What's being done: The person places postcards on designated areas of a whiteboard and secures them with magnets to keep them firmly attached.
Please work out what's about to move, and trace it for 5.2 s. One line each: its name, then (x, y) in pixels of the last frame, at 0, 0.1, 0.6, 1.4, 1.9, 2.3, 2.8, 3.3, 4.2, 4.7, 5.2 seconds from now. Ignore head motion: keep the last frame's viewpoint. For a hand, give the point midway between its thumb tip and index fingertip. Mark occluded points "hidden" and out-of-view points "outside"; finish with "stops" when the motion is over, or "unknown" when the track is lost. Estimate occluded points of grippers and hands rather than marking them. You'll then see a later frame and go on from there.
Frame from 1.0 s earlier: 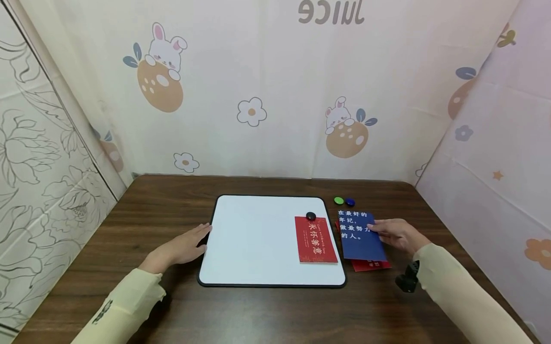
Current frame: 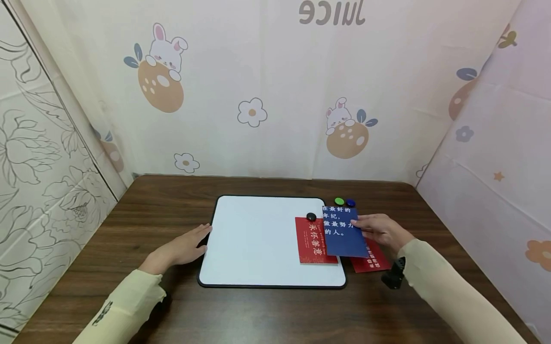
blue postcard: (343, 231) (342, 232) (335, 231) (325, 230) (319, 228) (311, 230) (299, 230) (289, 230) (277, 235) stops
right hand: (367, 221) (364, 221) (355, 220) (346, 218) (338, 217) (332, 217) (318, 218) (308, 218) (297, 221) (298, 225) (298, 228)

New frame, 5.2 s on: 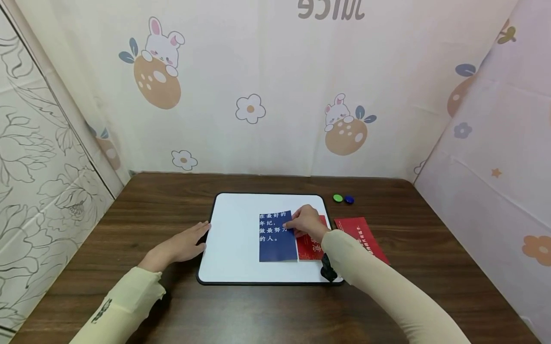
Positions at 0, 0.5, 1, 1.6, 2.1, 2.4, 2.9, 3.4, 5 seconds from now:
right hand: (297, 225) (297, 227) (296, 228) (295, 227) (302, 218) (312, 209) (326, 198) (342, 193) (364, 194)

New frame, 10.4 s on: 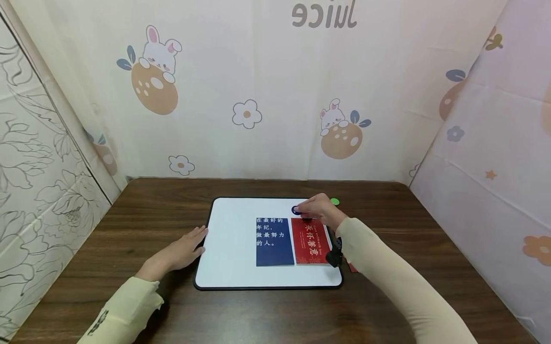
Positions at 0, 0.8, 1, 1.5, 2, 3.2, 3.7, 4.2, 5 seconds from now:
blue round magnet: (296, 210) (281, 211) (278, 211) (274, 214) (271, 214) stops
right hand: (305, 208) (288, 210) (286, 210) (281, 211) (279, 213) (277, 216) (277, 216) (278, 215) (280, 212)

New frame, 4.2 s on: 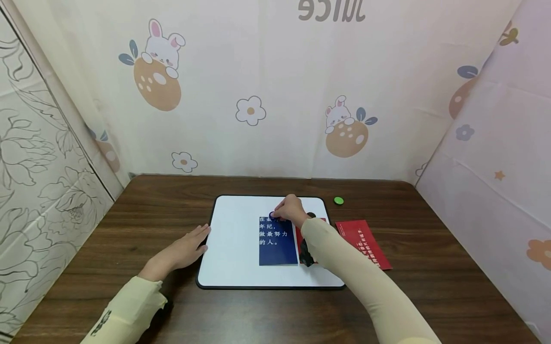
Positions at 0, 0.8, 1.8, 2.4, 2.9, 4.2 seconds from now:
right hand: (281, 214) (283, 211) (339, 206) (365, 218) (378, 230) (378, 241)

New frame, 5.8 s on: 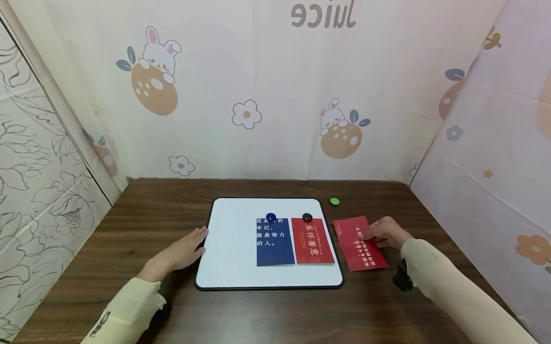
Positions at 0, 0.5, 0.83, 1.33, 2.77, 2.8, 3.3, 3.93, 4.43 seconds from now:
red postcard with two lines of white text: (359, 243) (359, 239) (359, 235) (353, 228) (314, 222) (312, 222) (303, 221) (285, 222) (270, 224)
right hand: (375, 236) (380, 231) (379, 227) (372, 221) (329, 213) (328, 213) (318, 212) (301, 214) (286, 214)

